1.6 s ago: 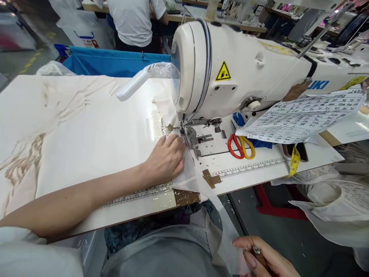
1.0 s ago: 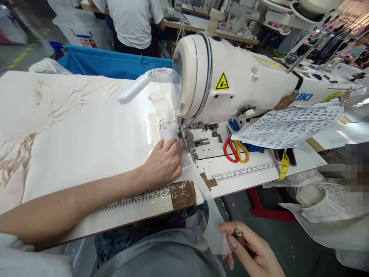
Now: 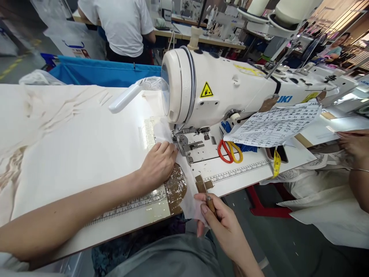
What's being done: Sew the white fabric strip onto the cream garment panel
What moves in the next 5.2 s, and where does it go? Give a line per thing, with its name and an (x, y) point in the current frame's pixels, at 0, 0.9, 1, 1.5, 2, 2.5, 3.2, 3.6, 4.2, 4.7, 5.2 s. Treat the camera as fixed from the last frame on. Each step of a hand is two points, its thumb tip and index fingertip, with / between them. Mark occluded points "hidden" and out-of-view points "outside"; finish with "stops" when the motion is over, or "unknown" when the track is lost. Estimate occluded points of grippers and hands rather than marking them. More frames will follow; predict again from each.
sheer white fabric panel: (189, 181) (186, 179) (182, 180) (185, 173) (179, 168) (177, 179) (174, 158) (173, 156) (174, 156) (174, 155) (181, 182)
wooden-handled awl: (209, 201) (204, 210) (201, 210) (196, 196) (191, 182) (186, 206) (188, 159) (185, 158) (185, 156) (185, 155) (197, 204)
left hand: (173, 158)/(176, 152) (174, 158)/(177, 147) (175, 159)/(178, 149) (173, 173)/(195, 161) (172, 158)/(177, 158) (171, 145)/(173, 147) (176, 145)/(173, 147) (176, 144)/(173, 146) (175, 143)/(173, 145) (176, 143)/(171, 145) (171, 152)/(176, 153)
right hand: (200, 203)/(192, 200) (196, 207)/(187, 205) (196, 208)/(185, 205) (190, 205)/(182, 194) (189, 194)/(180, 186) (192, 213)/(176, 201) (191, 164)/(186, 158) (188, 164)/(184, 158) (186, 162)/(183, 156) (187, 162)/(184, 156) (194, 204)/(187, 200)

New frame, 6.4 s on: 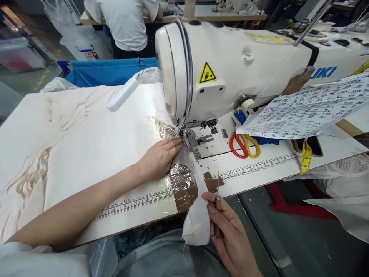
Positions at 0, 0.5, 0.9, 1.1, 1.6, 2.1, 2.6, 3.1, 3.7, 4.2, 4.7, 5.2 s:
sheer white fabric panel: (197, 196) (195, 196) (194, 195) (192, 190) (189, 180) (186, 174) (170, 185) (179, 162) stops
wooden-handled awl: (219, 202) (216, 196) (212, 191) (210, 184) (203, 173) (200, 169) (183, 183) (195, 158) (191, 153) stops
left hand: (172, 153)/(184, 146) (176, 147)/(183, 143) (175, 147)/(185, 145) (174, 146)/(185, 144) (174, 146)/(183, 144) (176, 148)/(182, 143) (179, 143)/(179, 146) (180, 138)/(176, 142) (183, 137)/(176, 143) (183, 140)/(176, 143) (183, 139)/(176, 142) (181, 141)/(178, 140)
right hand: (209, 204)/(200, 198) (209, 196)/(201, 190) (207, 190)/(199, 183) (205, 182)/(196, 176) (201, 173)/(193, 166) (198, 169)/(190, 162) (182, 187)/(167, 174) (197, 163)/(192, 155) (194, 161)/(189, 153) stops

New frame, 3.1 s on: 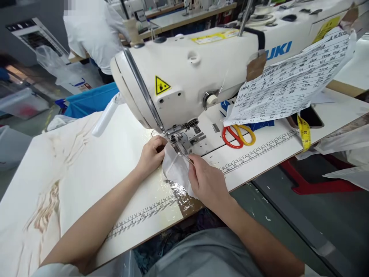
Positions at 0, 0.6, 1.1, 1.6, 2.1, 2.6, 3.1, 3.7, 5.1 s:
sheer white fabric panel: (175, 168) (174, 163) (174, 163) (174, 163) (175, 165) (174, 163) (178, 175) (185, 189) (185, 178)
wooden-handled awl: (189, 160) (185, 156) (184, 154) (184, 155) (184, 154) (184, 154) (192, 173) (199, 196) (192, 178)
left hand: (171, 144)/(169, 149) (173, 143)/(169, 149) (174, 145)/(169, 149) (174, 144)/(169, 149) (173, 146)/(171, 146) (173, 145)/(169, 149) (171, 151)/(177, 152) (175, 164)/(182, 152) (179, 169)/(182, 154)
right hand: (191, 164)/(187, 157) (189, 163)/(184, 156) (188, 162)/(183, 155) (188, 163)/(184, 156) (188, 163)/(184, 155) (188, 163)/(185, 155) (196, 177)/(191, 169) (207, 201)/(196, 190) (199, 181)/(190, 176)

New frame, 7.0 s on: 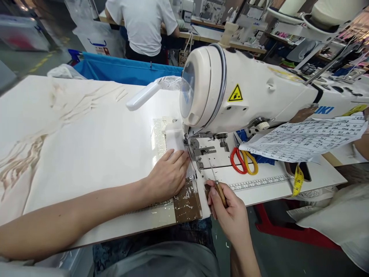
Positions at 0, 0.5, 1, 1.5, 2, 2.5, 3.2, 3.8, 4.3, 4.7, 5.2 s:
sheer white fabric panel: (176, 142) (176, 141) (176, 137) (176, 136) (176, 133) (178, 128) (176, 133) stops
wooden-handled awl: (219, 189) (218, 189) (203, 185) (189, 182) (184, 168) (204, 195) (208, 238) (197, 231) (235, 239) (223, 219) (214, 200)
left hand: (187, 173)/(189, 158) (188, 176)/(189, 159) (186, 167)/(187, 153) (183, 164)/(184, 158) (182, 161)/(184, 151) (179, 155)/(183, 148) (179, 173)/(184, 162) (200, 217)/(200, 218) (189, 219)/(188, 220) (189, 207)/(183, 224) (188, 213)/(189, 218)

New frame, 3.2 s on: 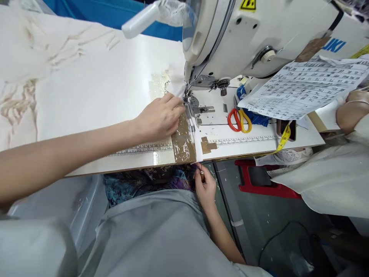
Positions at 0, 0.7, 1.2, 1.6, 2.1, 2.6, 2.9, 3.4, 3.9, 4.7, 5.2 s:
wooden-handled awl: (202, 174) (193, 170) (225, 166) (219, 151) (213, 140) (191, 178) (226, 131) (217, 118) stops
red and yellow scissors: (239, 119) (239, 119) (239, 119) (239, 119) (239, 119) (239, 119) (239, 119) (239, 118) (244, 129) (208, 189) (218, 201)
narrow white elastic strip: (198, 150) (199, 151) (200, 151) (200, 151) (201, 150) (200, 152) (199, 150) (198, 150) (197, 155) (195, 161) (189, 176)
left hand: (179, 121)/(184, 114) (195, 168)/(195, 169) (186, 169)/(185, 171) (186, 158)/(181, 172) (185, 162)/(186, 168) (192, 163)/(192, 159) (175, 170)/(177, 167) (191, 163)/(190, 165) (192, 174)/(192, 174) (193, 181)/(191, 182) (195, 190)/(189, 195)
right hand: (197, 171)/(194, 164) (190, 167)/(187, 170) (214, 164)/(216, 153) (214, 154)/(212, 144) (211, 144)/(207, 138) (199, 177)/(189, 169) (221, 134)/(220, 123) (243, 124)/(244, 119) (245, 139)/(249, 136) (202, 192)/(214, 191) (209, 200)/(225, 205)

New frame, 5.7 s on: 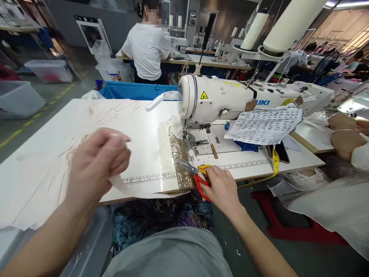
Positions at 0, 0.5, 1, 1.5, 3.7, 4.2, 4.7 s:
sheer white fabric panel: (176, 128) (177, 129) (180, 132) (173, 132) (165, 138) stops
red and yellow scissors: (199, 175) (209, 168) (209, 157) (173, 155) hidden hidden (253, 161)
narrow white elastic strip: (135, 193) (173, 175) (180, 172) (180, 172) (309, 179) outside (201, 181)
left hand: (118, 141)/(123, 149) (173, 134)/(175, 134) (181, 129)/(180, 128) (167, 128)/(166, 128) (330, 188)/(364, 205) outside/(358, 234) (204, 157)/(196, 158)
right hand: (201, 176)/(204, 179) (211, 168)/(212, 173) (211, 155)/(212, 162) (184, 152)/(182, 158) unknown

